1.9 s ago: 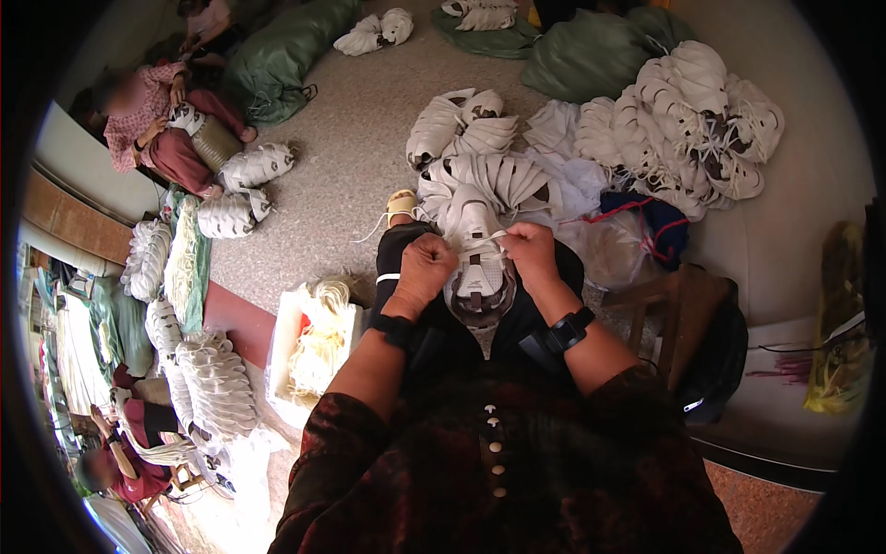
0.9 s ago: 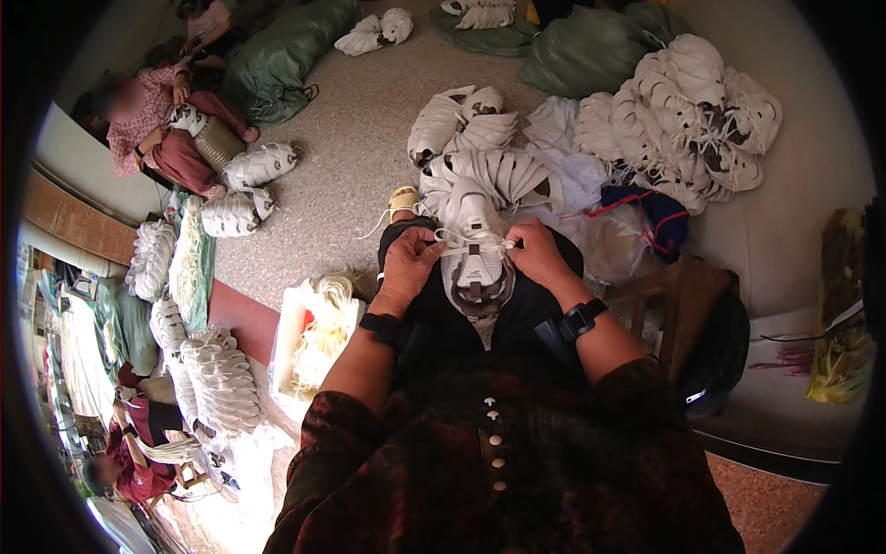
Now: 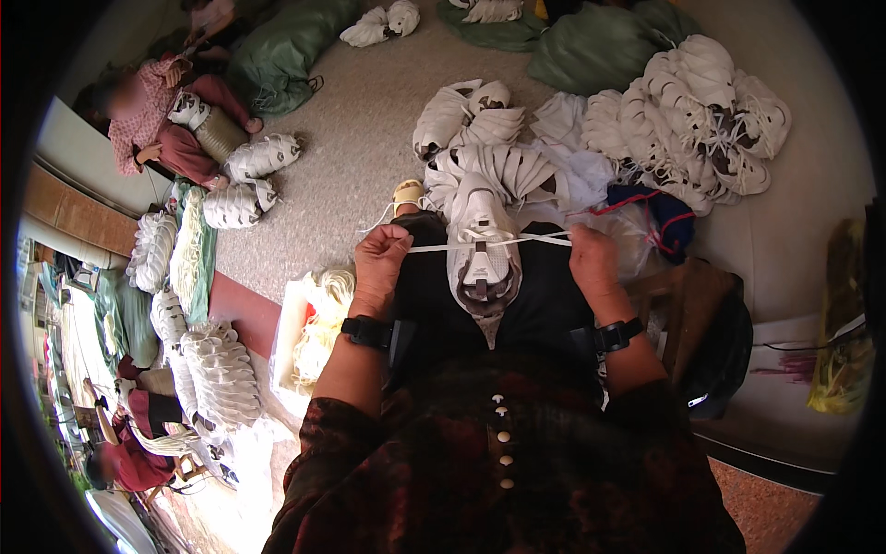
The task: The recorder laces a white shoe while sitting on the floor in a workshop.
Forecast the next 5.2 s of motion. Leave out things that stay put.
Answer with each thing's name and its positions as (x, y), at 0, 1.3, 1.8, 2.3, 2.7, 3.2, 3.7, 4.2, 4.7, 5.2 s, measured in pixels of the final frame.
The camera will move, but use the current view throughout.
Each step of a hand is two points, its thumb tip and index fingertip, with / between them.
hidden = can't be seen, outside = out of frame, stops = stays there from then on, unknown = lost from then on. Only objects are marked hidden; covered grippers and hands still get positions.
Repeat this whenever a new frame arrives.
left hand: (409, 236)/(406, 234) (467, 245)/(459, 242) (468, 240)/(455, 255) (471, 245)/(463, 249) (462, 234)/(448, 244) (431, 238)/(428, 232) (466, 258)/(462, 242) (467, 248)/(464, 227) (462, 241)/(461, 227) (362, 267)/(364, 266)
right hand: (575, 235)/(575, 237) (496, 241)/(500, 237) (501, 235)/(501, 225) (498, 230)/(501, 235) (498, 238)/(505, 240) (506, 241)/(507, 231) (514, 239)/(511, 232) (518, 252)/(495, 245) (520, 254)/(508, 246) (606, 218)/(609, 217)

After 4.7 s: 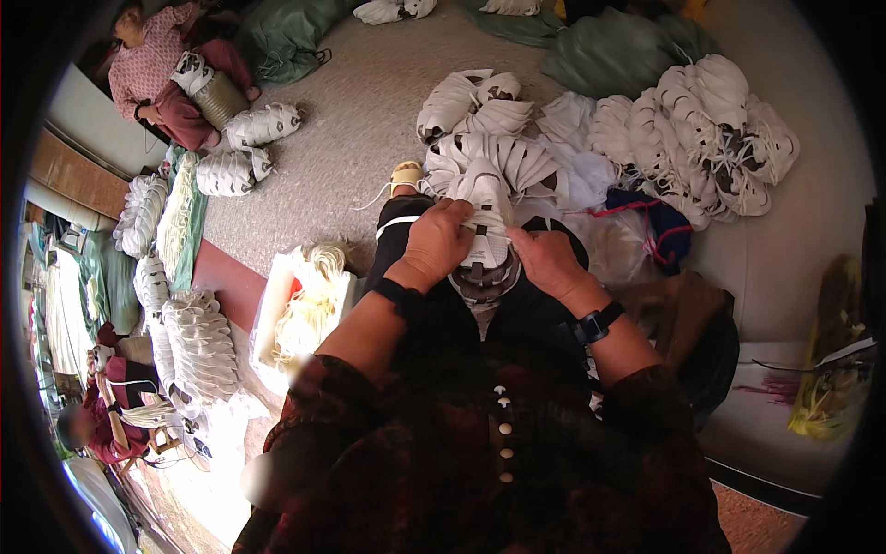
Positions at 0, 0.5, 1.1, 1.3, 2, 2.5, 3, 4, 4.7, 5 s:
left hand: (463, 227)/(464, 213) (356, 245)/(359, 244) (259, 302)/(260, 302) (273, 311)/(273, 313) (290, 322)/(287, 322) (373, 262)/(368, 257) (476, 265)/(462, 224) stops
right hand: (520, 247)/(510, 237) (609, 221)/(612, 220) (726, 239)/(729, 238) (718, 248)/(719, 248) (691, 255)/(695, 257) (535, 253)/(538, 226) (506, 259)/(519, 244) (508, 260)/(521, 249) (509, 237)/(506, 226) (499, 230)/(510, 226)

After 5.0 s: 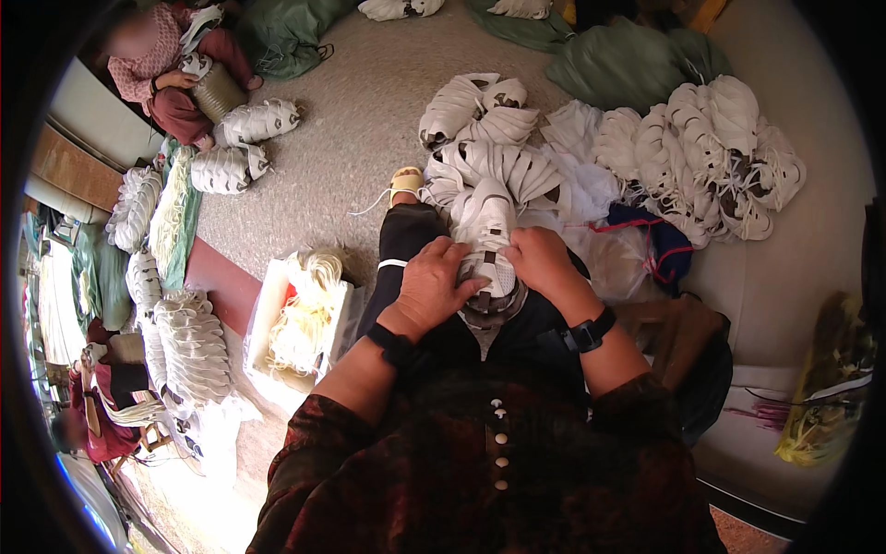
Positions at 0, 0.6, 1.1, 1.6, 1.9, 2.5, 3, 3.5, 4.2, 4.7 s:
white shoe upper: (490, 259) (492, 259) (495, 257) (495, 259) (489, 260) (490, 293) (490, 293) (493, 270) (485, 271) (484, 268)
white shoelace: (491, 251) (494, 244) (505, 243) (507, 237) (506, 239) (523, 165) (484, 250) (492, 244) stops
left hand: (482, 282)/(467, 248) (473, 275)/(470, 250) (467, 272)/(463, 245) (468, 270)/(466, 237) (474, 270)/(471, 235) (411, 160)/(417, 152) (503, 252)/(501, 224) (466, 242)/(466, 238) (479, 235)/(482, 233) (486, 237)/(486, 235)
right hand: (505, 252)/(516, 248) (521, 251)/(521, 252) (590, 212)/(589, 207) (673, 174)/(675, 190) (713, 233)/(728, 238) (681, 212)/(692, 213) (496, 262)/(496, 260) (513, 247)/(518, 243) (504, 252)/(505, 248) (506, 247)/(507, 244)

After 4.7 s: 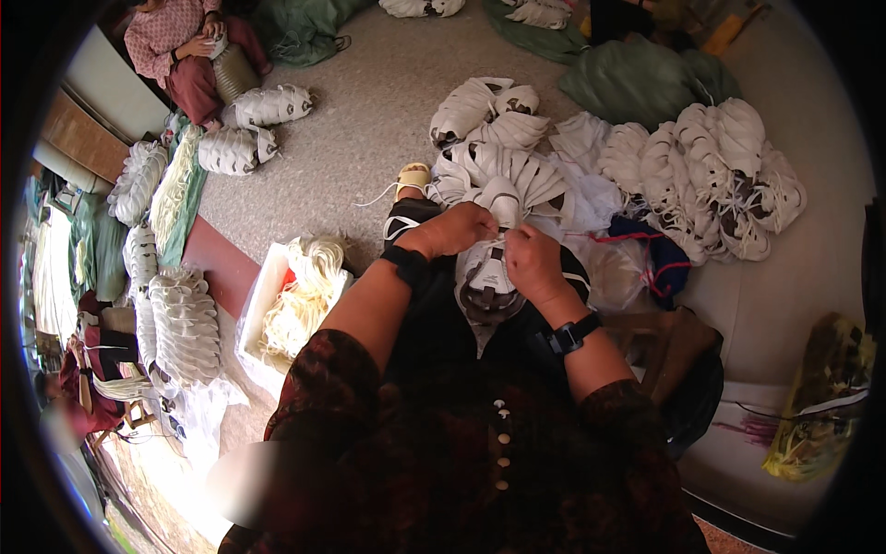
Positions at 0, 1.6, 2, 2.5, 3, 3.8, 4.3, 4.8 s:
white shoe upper: (491, 263) (495, 267) (503, 268) (506, 262) (508, 261) (524, 251) stops
white shoelace: (498, 237) (509, 241) (517, 247) (506, 249) (506, 251) (525, 247) (520, 243) (515, 251)
left hand: (492, 236)/(492, 234) (448, 235)/(447, 224) (454, 241)/(455, 233) (484, 253)/(484, 242) (482, 244)/(479, 237) (502, 271)/(503, 262) (504, 311)/(514, 306) (514, 314)/(524, 303)
right hand: (511, 246)/(512, 243) (751, 268)/(746, 271) (726, 260)/(729, 262) (517, 245)/(526, 248) (538, 267)/(537, 260) (673, 264)/(679, 266) (753, 262)/(757, 268) (683, 239)/(684, 241)

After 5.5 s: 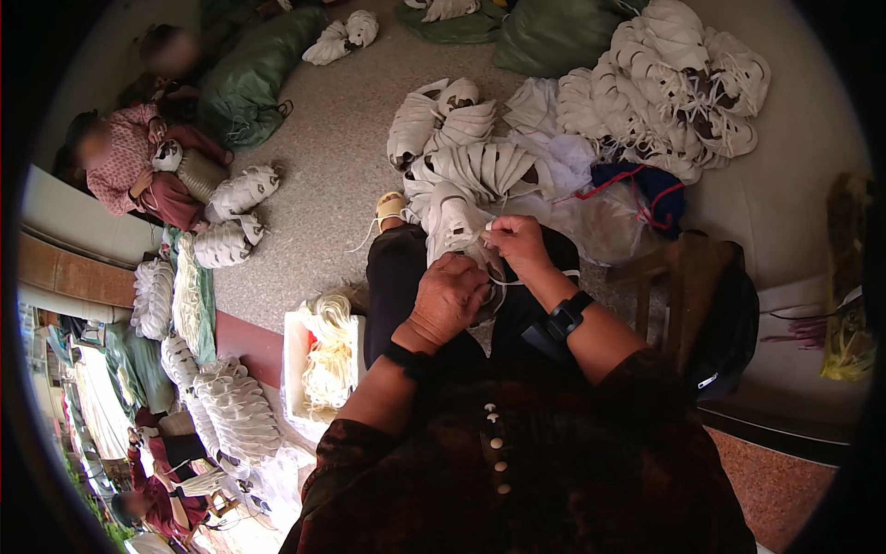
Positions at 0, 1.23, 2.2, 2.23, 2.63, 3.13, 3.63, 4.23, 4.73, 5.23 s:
white shoe upper: (461, 245) (464, 242) (466, 261) stops
white shoelace: (482, 241) (472, 236) (470, 247) (469, 249) stops
left hand: (482, 291)/(485, 279) (468, 279)/(476, 267) (447, 268)/(439, 269) (444, 269)/(437, 269) (456, 270)/(450, 261) (448, 273)/(447, 266) stops
right hand: (482, 235)/(488, 240) (485, 266)/(486, 252) (493, 259)/(490, 247) (487, 258)/(484, 245) (470, 261)/(467, 256) (484, 258)/(485, 258) (487, 259)/(487, 260) (487, 254)/(485, 257) (489, 251)/(488, 251) (479, 255)/(479, 251)

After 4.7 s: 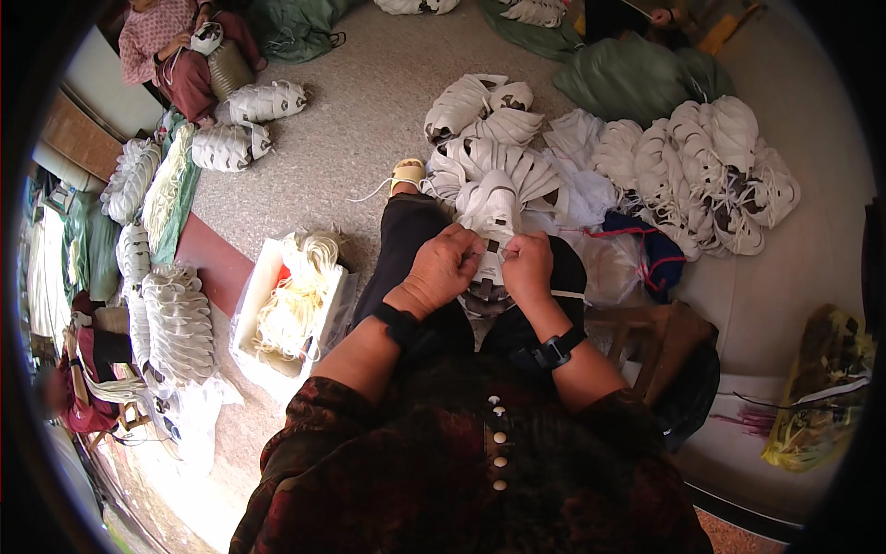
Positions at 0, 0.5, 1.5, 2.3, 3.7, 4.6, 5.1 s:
white shoelace: (494, 240) (493, 238) (487, 241) (486, 238) (473, 236) (492, 242) (490, 243)
left hand: (471, 258)/(477, 249) (473, 257)/(477, 247) (470, 245)/(476, 240) (468, 244)/(468, 240) (383, 204)/(378, 228) (446, 240)/(446, 223) (465, 251)/(465, 234)
right hand: (511, 251)/(510, 251) (502, 252)/(504, 247) (493, 248)/(494, 245) (491, 252)/(490, 247) (516, 271)/(532, 272) (526, 233)/(527, 230) (517, 247)/(520, 255)

